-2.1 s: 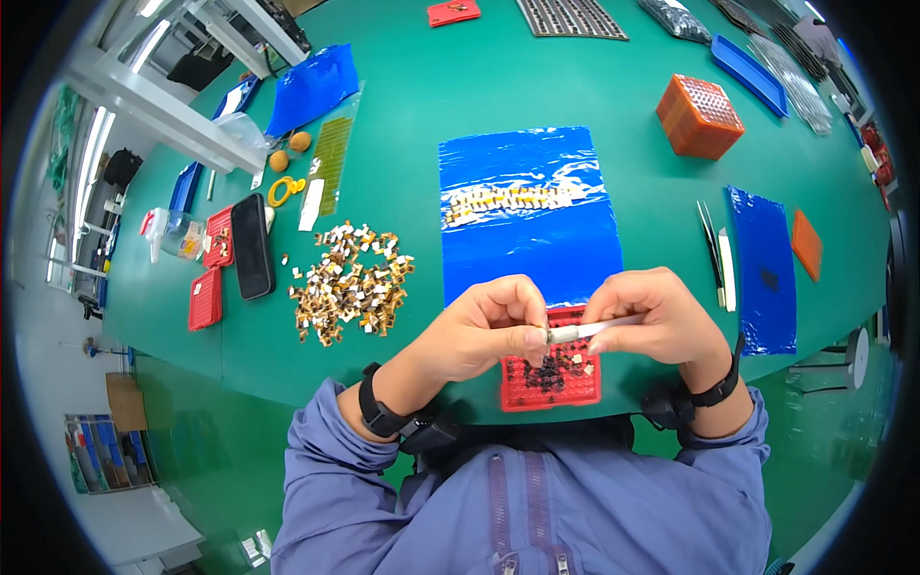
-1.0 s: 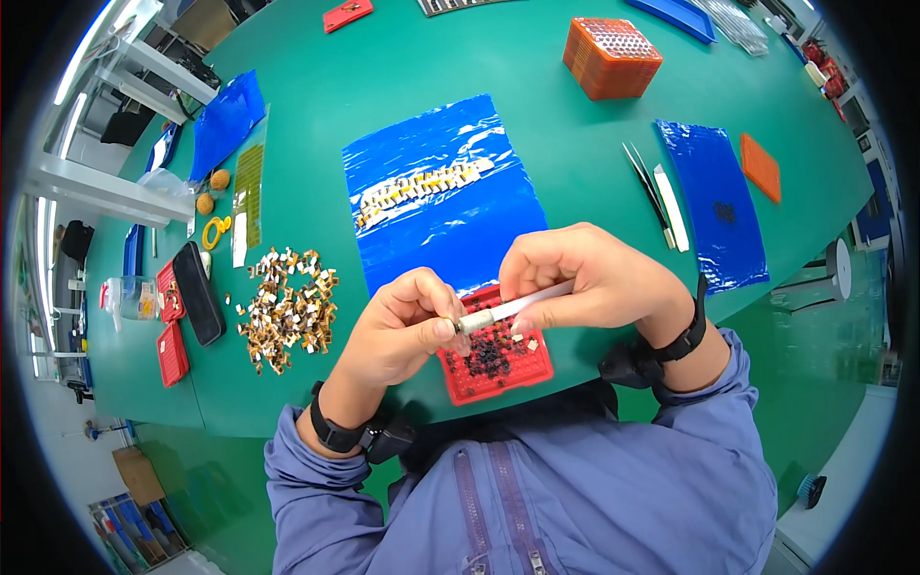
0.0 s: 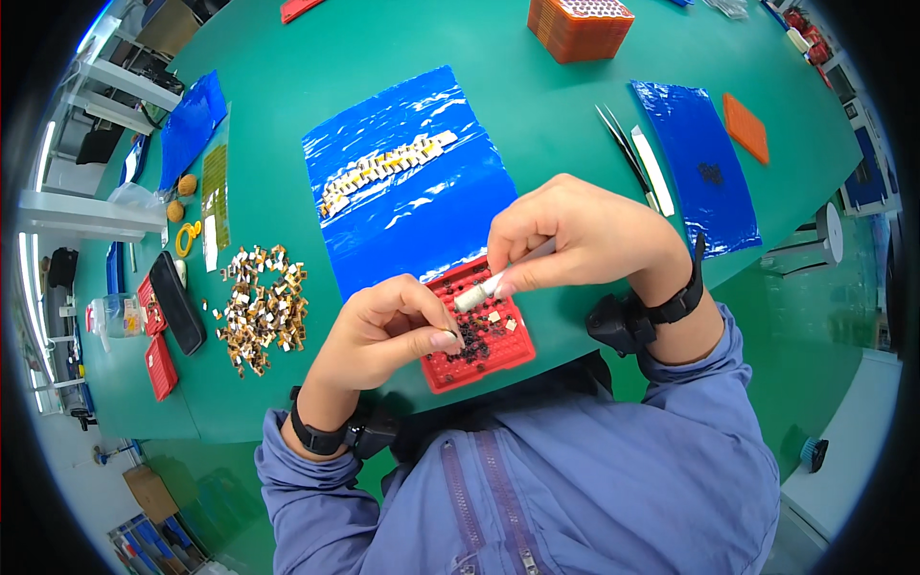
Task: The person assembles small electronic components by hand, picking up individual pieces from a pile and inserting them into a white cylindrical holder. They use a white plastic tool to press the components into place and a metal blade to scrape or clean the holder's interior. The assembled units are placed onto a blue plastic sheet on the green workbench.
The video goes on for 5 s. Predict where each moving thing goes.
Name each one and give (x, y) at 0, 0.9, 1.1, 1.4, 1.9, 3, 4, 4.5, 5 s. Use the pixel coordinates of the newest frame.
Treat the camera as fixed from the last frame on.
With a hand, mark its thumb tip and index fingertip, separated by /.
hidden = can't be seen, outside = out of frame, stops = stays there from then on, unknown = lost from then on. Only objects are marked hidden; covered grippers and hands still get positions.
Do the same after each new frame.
white cylindrical tool: (503, 276) (484, 167) (573, 81) (655, 126) (628, 143) (521, 324) (529, 348) (524, 359) (533, 356)
white-wrapped metal blade: (654, 170) (654, 170) (654, 170) (654, 170) (639, 166) (445, 337) (455, 352) (458, 353) (459, 366)
small electronic component: (457, 336) (454, 343) (440, 339) (421, 320) (422, 317) (390, 361) (411, 368) (408, 377) (412, 384)
left hand: (446, 339)/(440, 329) (442, 349)/(441, 342) (431, 344)/(421, 333) (408, 314)/(394, 308) (408, 310)/(397, 302) (381, 377)/(370, 357) (406, 378)/(393, 364) (395, 383)/(388, 376) (397, 391)/(394, 383)
right hand: (505, 293)/(510, 276) (494, 174)/(489, 188) (563, 92)/(559, 90) (644, 135)/(653, 129) (648, 165)/(648, 164) (488, 337)/(437, 326) (505, 344)/(459, 348) (500, 343)/(462, 353) (504, 363)/(470, 357)

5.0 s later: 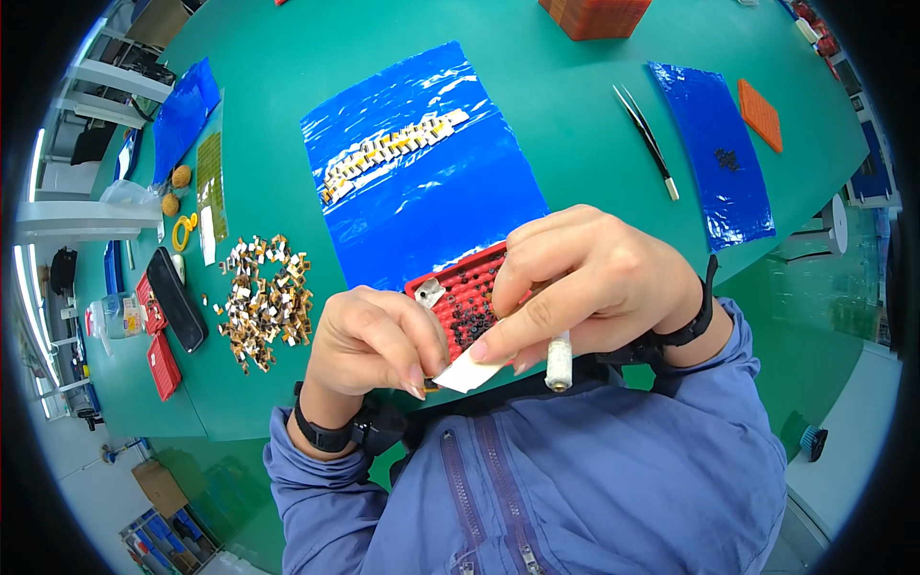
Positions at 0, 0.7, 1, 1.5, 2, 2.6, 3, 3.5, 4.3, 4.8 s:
white cylindrical tool: (559, 355) (567, 349) (563, 345) (555, 352) (562, 354) (559, 354) (554, 353) (573, 346) (511, 311) (509, 305)
white-wrapped metal blade: (479, 364) (490, 362) (486, 356) (489, 354) (488, 355) (490, 356) (491, 356) (498, 360) (473, 335) (471, 329)
small electronic component: (430, 385) (445, 377) (442, 376) (443, 392) (441, 391) (442, 391) (444, 395) (380, 281) (331, 181) (323, 179)
left hand: (415, 394)/(411, 385) (435, 388)/(430, 382) (434, 387)/(428, 378) (430, 400)/(426, 388) (429, 401)/(424, 388) (430, 399)/(425, 387) (431, 399)/(424, 386) (400, 366)/(392, 361) (351, 177)/(342, 176) (347, 176)/(340, 173)
right hand: (527, 361)/(494, 358) (534, 352)/(500, 356) (531, 341)/(499, 349) (528, 343)/(492, 359) (532, 347)/(496, 359) (533, 352)/(497, 361) (530, 345)/(499, 360) (547, 346)/(514, 355) (509, 335)/(486, 329) (510, 331)/(481, 326)

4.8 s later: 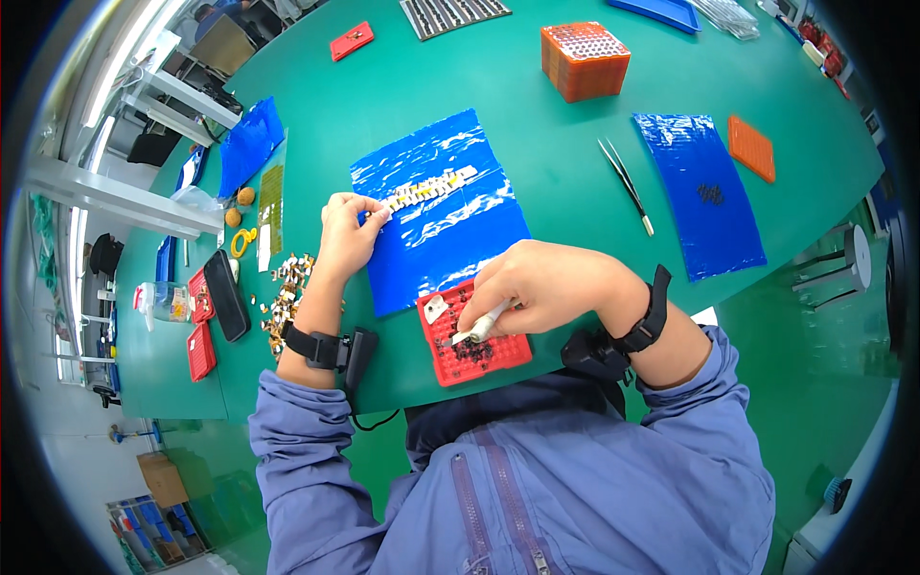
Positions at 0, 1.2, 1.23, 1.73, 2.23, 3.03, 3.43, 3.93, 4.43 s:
white cylindrical tool: (492, 316) (508, 289) (510, 288) (573, 149) (546, 155) (476, 244) (463, 289) (464, 281) (461, 295)
white-wrapped metal blade: (463, 336) (490, 302) (493, 301) (565, 140) (552, 148) (566, 163) stops
small electronic component: hidden hidden hidden hidden hidden (331, 281) (418, 301) (418, 309) (425, 313)
left hand: (385, 215)/(379, 212) (466, 338)/(463, 316) (467, 337)/(466, 318) (492, 349)/(501, 326) (382, 301)/(378, 289) (331, 291)/(329, 290) (406, 298)/(410, 295) (407, 304)/(406, 296) (417, 314)/(411, 304)
right hand: (491, 338)/(468, 331) (499, 306)/(476, 302) (502, 303)/(479, 300) (566, 151)/(562, 131) (523, 166)/(519, 141) (466, 257)/(451, 242) (471, 291)/(472, 287) (462, 290)/(461, 280) (467, 290)/(473, 287)

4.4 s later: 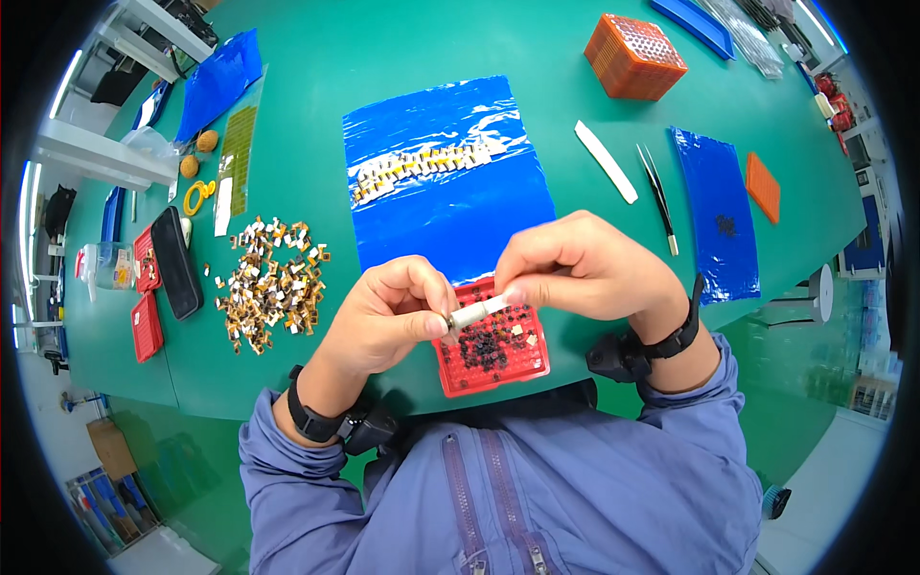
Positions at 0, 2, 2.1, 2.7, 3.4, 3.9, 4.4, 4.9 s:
white cylindrical tool: (497, 303) (509, 276) (509, 276) (493, 245) (495, 244) (498, 243) (500, 246) (494, 267)
small electronic component: (450, 322) (463, 359) (464, 359) (382, 247) (377, 177) hidden hidden hidden
left hand: (441, 323)/(432, 309) (447, 365)/(452, 365) (447, 365)/(454, 364) (375, 254)/(369, 243) (394, 182)/(386, 177) (329, 228)/(324, 214) (312, 240)/(305, 233) (416, 283)/(413, 268)
right hand: (509, 300)/(510, 294) (513, 289)/(520, 272) (513, 289)/(518, 271) (497, 252)/(503, 243) (499, 251)/(502, 242) (502, 250)/(510, 244) (503, 251)/(506, 242) (508, 271)/(496, 270)

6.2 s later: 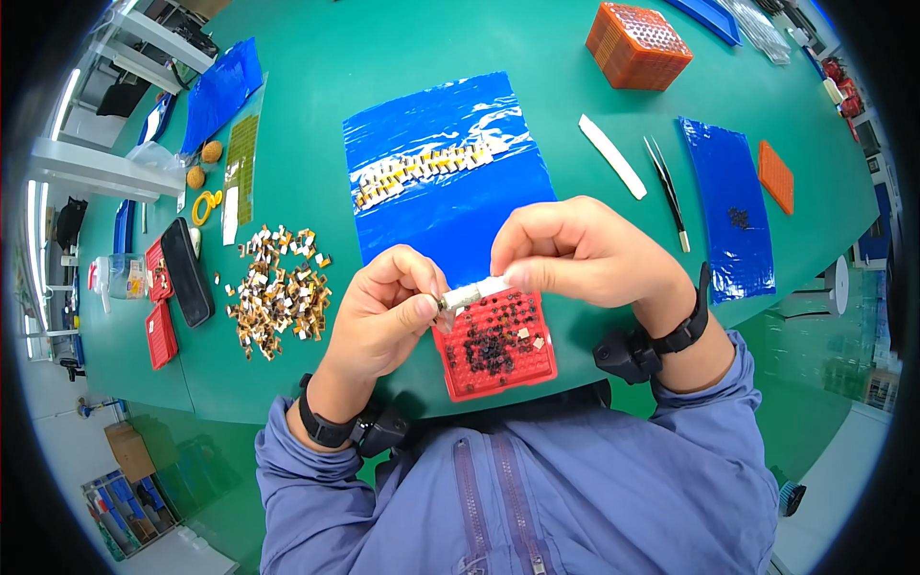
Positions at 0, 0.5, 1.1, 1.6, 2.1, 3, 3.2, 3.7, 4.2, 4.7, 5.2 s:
white cylindrical tool: (492, 286) (495, 296) (511, 293) (520, 287) (507, 279) (497, 274) (496, 275) (500, 272) (501, 271) (507, 269) (496, 276)
small electronic component: (441, 308) (443, 316) (448, 322) (428, 334) (416, 255) (406, 173) (409, 173) (407, 172) hidden hidden hidden
small electronic component: hidden hidden hidden hidden hidden hidden hidden hidden hidden (365, 267) (437, 291)
left hand: (425, 296)/(422, 293) (432, 309)/(425, 302) (439, 320)/(431, 310) (418, 324)/(413, 319) (404, 308)/(398, 308) (401, 179)/(392, 178) (405, 179)/(396, 179) (403, 182)/(396, 172) (329, 248)/(321, 233) (359, 277)/(349, 271) (421, 283)/(429, 273)
right hand: (506, 283)/(502, 277) (509, 294)/(504, 287) (512, 290)/(504, 284) (528, 295)/(529, 282) (517, 283)/(521, 274) (501, 279)/(511, 265) (500, 278)/(509, 267) (507, 278)/(510, 264) (510, 273)/(511, 263) (509, 285)/(509, 268) (500, 267)/(500, 278)

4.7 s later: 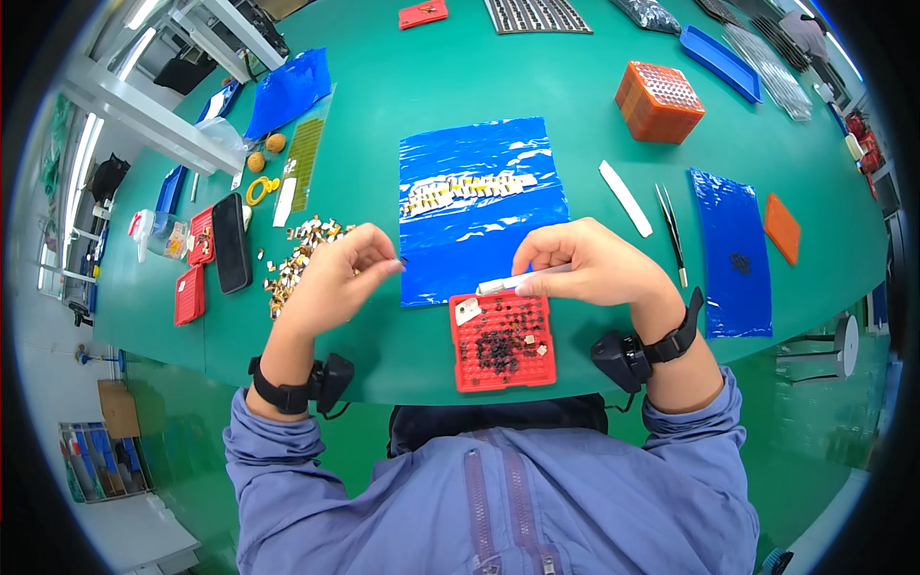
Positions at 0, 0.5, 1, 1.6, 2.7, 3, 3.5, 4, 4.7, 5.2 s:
white cylindrical tool: (523, 279) (513, 279) (512, 281) (513, 285) (515, 289) (518, 292) (538, 284) (519, 302) (518, 294) (525, 294)
small electronic component: (402, 263) (463, 284) (469, 293) hidden (474, 300) (477, 305) (476, 316) stops
left hand: (395, 271)/(388, 264) (451, 274)/(459, 269) (458, 282)/(458, 279) unknown
right hand: (523, 291)/(525, 280) (517, 271)/(516, 283) (517, 282)/(520, 282) (524, 282)/(516, 275) (522, 292)/(522, 286) (522, 293)/(527, 291) (541, 294)/(543, 283) (526, 300)/(523, 293) (526, 282)/(520, 282) (527, 302)/(524, 298)

